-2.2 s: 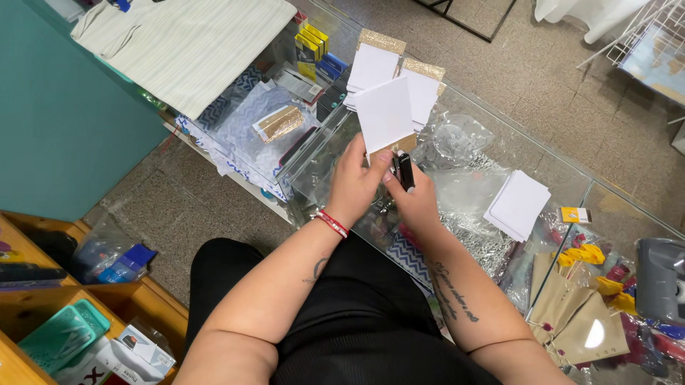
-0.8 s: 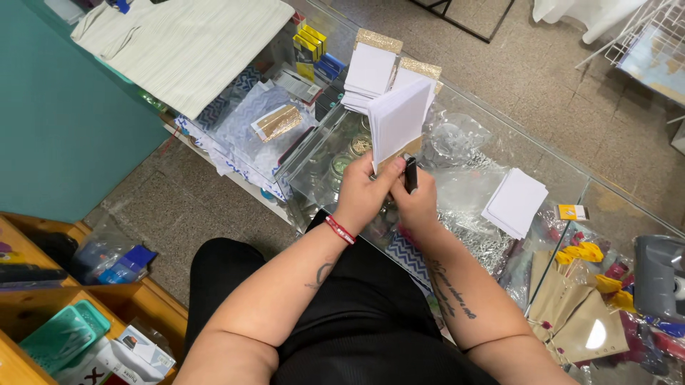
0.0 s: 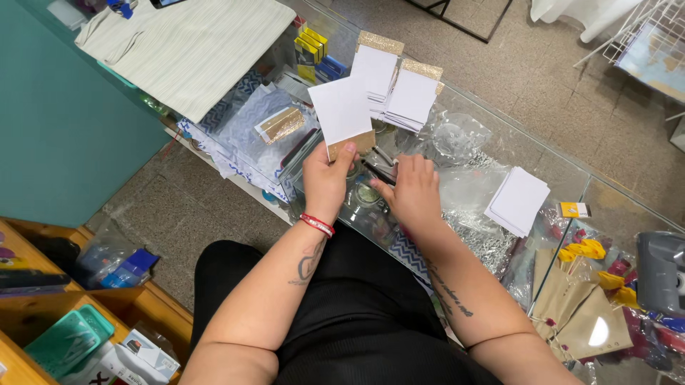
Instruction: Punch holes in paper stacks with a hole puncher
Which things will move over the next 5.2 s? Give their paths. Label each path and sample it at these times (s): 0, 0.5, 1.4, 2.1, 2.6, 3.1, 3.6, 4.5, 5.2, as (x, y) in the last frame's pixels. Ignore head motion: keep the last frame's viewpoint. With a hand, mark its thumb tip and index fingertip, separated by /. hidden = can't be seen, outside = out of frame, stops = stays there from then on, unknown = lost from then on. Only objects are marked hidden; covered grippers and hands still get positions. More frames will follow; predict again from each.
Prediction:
black and chrome plier stapler: (381, 169) (374, 169) (417, 167) stops
white notepad with gold glitter header: (344, 115) (337, 128) (345, 140) (405, 100) (406, 95) (408, 94) (416, 95) stops
left hand: (351, 144)/(352, 146) (342, 154)/(338, 149) (339, 159)/(340, 148) (332, 147)/(340, 135) (342, 154)/(349, 146) (356, 170)/(359, 178) (391, 184)/(393, 188) (409, 193)/(412, 199) (407, 190)/(411, 195)
right hand: (371, 184)/(398, 166) (365, 187)/(393, 167) (362, 182)/(350, 128) (421, 88)/(423, 62) (427, 101)/(427, 73) (416, 113)/(437, 88) (500, 225)/(524, 196) (521, 194)/(523, 181) (516, 198)/(534, 175)

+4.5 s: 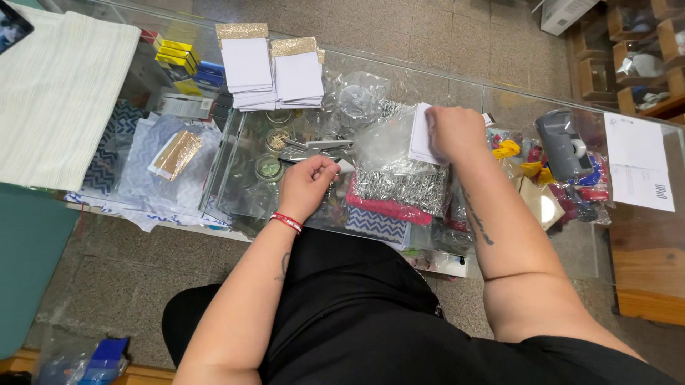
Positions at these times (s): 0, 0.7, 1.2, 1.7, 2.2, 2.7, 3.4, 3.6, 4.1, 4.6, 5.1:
small stack of white paper: (426, 133) (426, 133) (427, 133) (401, 137) (321, 160) (328, 171) (292, 159) (282, 156) (273, 153) (272, 157) (269, 161)
left hand: (332, 169)/(337, 174) (329, 168)/(335, 171) (328, 167)/(334, 170) (331, 170)/(334, 166) (326, 173)/(329, 160) (329, 181)/(328, 154) (290, 171)/(291, 155) (282, 170)/(279, 155) (269, 165)/(259, 148) (223, 161)/(226, 151) (177, 154)/(161, 147)
right hand: (432, 128)/(430, 115) (430, 133)/(437, 106) (431, 132)/(434, 107) (412, 121)/(411, 116) (336, 159)/(320, 138) (330, 184)/(358, 136) (307, 166)/(301, 145) (299, 159)/(290, 146) (289, 159)/(286, 148) (288, 155)/(278, 145) (285, 157)/(275, 145)

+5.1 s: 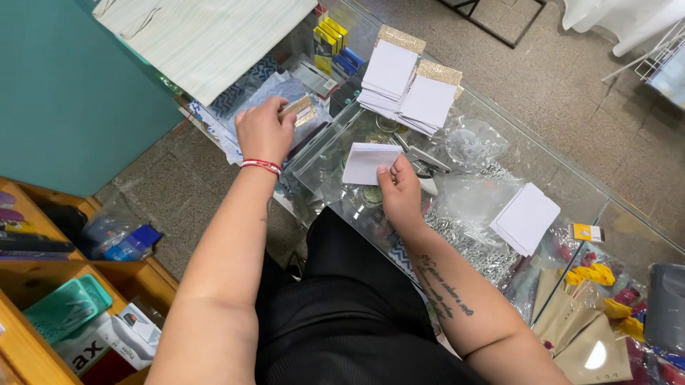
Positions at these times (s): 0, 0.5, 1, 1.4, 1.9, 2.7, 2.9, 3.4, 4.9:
black and chrome plier stapler: (420, 165) (420, 165) (420, 165) (420, 165) (420, 165) (420, 165) (420, 165) (420, 165) (380, 172)
small stack of white paper: (370, 164) (364, 174) (364, 180) (361, 182) (364, 180) (374, 133) (366, 135) (341, 120) (350, 109)
gold glitter header strip: (296, 107) (342, 129) (362, 148) (359, 151) (350, 152) (352, 162) (368, 170) (364, 147) (381, 137)
left hand: (294, 116)/(286, 105) (334, 125)/(337, 121) (352, 158)/(353, 147) (350, 166)/(353, 151) (355, 160)/(352, 160) (359, 153)/(349, 150) (366, 162)/(356, 155) (351, 150)/(347, 145) (365, 142)/(359, 136)
right hand: (382, 166)/(380, 151) (380, 171)/(374, 159) (377, 173)/(373, 157) (370, 175)/(371, 157) (371, 177)/(372, 156) (369, 171)/(381, 151) (378, 165)/(387, 150) (399, 165)/(427, 141) (372, 182)/(381, 164)

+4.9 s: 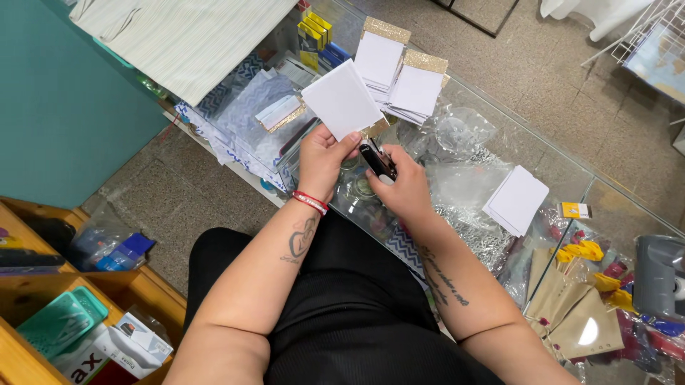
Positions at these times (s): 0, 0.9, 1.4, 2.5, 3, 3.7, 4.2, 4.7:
black and chrome plier stapler: (377, 160) (393, 158) (362, 178) (484, 140) (488, 137) (464, 130) (381, 140) (371, 141)
small stack of white paper: (342, 101) (361, 103) (320, 134) (409, 78) (425, 75) (421, 84) stops
gold glitter header strip: (375, 127) (391, 131) (344, 161) (429, 54) stops
left hand: (358, 133)/(352, 128) (375, 137)/(366, 130) (313, 108)/(312, 107) (392, 95)/(387, 78) (413, 88)/(411, 77) (416, 159)/(417, 147) (384, 152)/(383, 143) (361, 147)/(360, 135)
right hand: (367, 173)/(376, 154) (374, 162)/(387, 173) (349, 187)/(360, 183) (479, 136)/(463, 135) (476, 135)/(462, 134) (440, 132)/(444, 127) (399, 159)/(387, 128) (395, 255)/(419, 203)

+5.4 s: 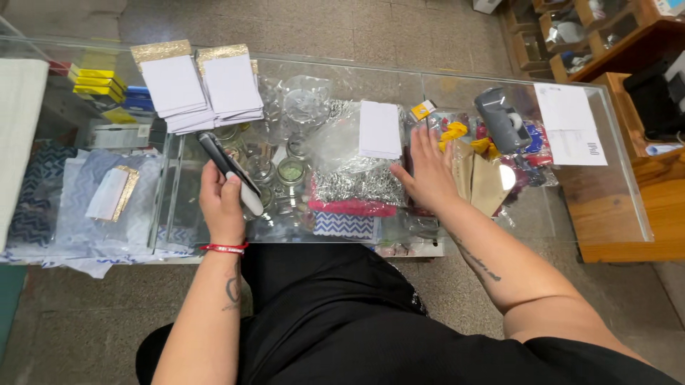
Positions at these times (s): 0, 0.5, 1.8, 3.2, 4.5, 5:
black and chrome plier stapler: (228, 169) (242, 171) (262, 165) (195, 162) stops
small stack of white paper: (380, 128) (380, 128) (352, 125) (208, 190) stops
left hand: (233, 177)/(226, 154) (251, 182)/(238, 159) (270, 182)/(248, 160) (230, 192)/(210, 178) (222, 177)/(221, 159) (225, 175)/(218, 158)
right hand: (387, 164)/(413, 131) (355, 140)/(361, 117) (359, 130)/(356, 101) (244, 183)/(231, 173) (239, 171)/(231, 171) (239, 169)/(234, 175)

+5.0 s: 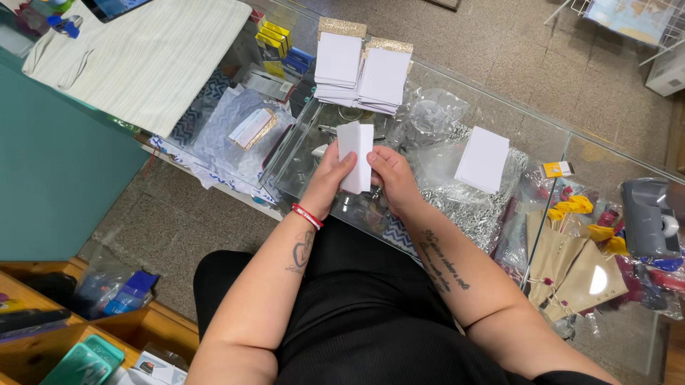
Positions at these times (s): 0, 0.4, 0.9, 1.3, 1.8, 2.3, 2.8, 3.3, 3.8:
small stack of white paper: (353, 157) (354, 157) (350, 158) (350, 159) (342, 161) stops
few white paper sheets: hidden (381, 132) (482, 147) (475, 154) stops
pale blue-white strip: (250, 126) (250, 126) (250, 126) (250, 126) (250, 126) (257, 120) (234, 110) (242, 111) hidden
left hand: (354, 152)/(350, 135) (359, 161)/(350, 143) (351, 162)/(345, 145) (350, 163)/(344, 147) (305, 144)/(299, 134) (250, 131)/(245, 125) (236, 122)/(227, 111) (262, 133)/(256, 125) (253, 121)/(246, 115)
right hand: (367, 153)/(359, 156) (390, 143)/(384, 149) (499, 149)/(501, 152) (401, 163)/(398, 146) (362, 159)/(352, 161) stops

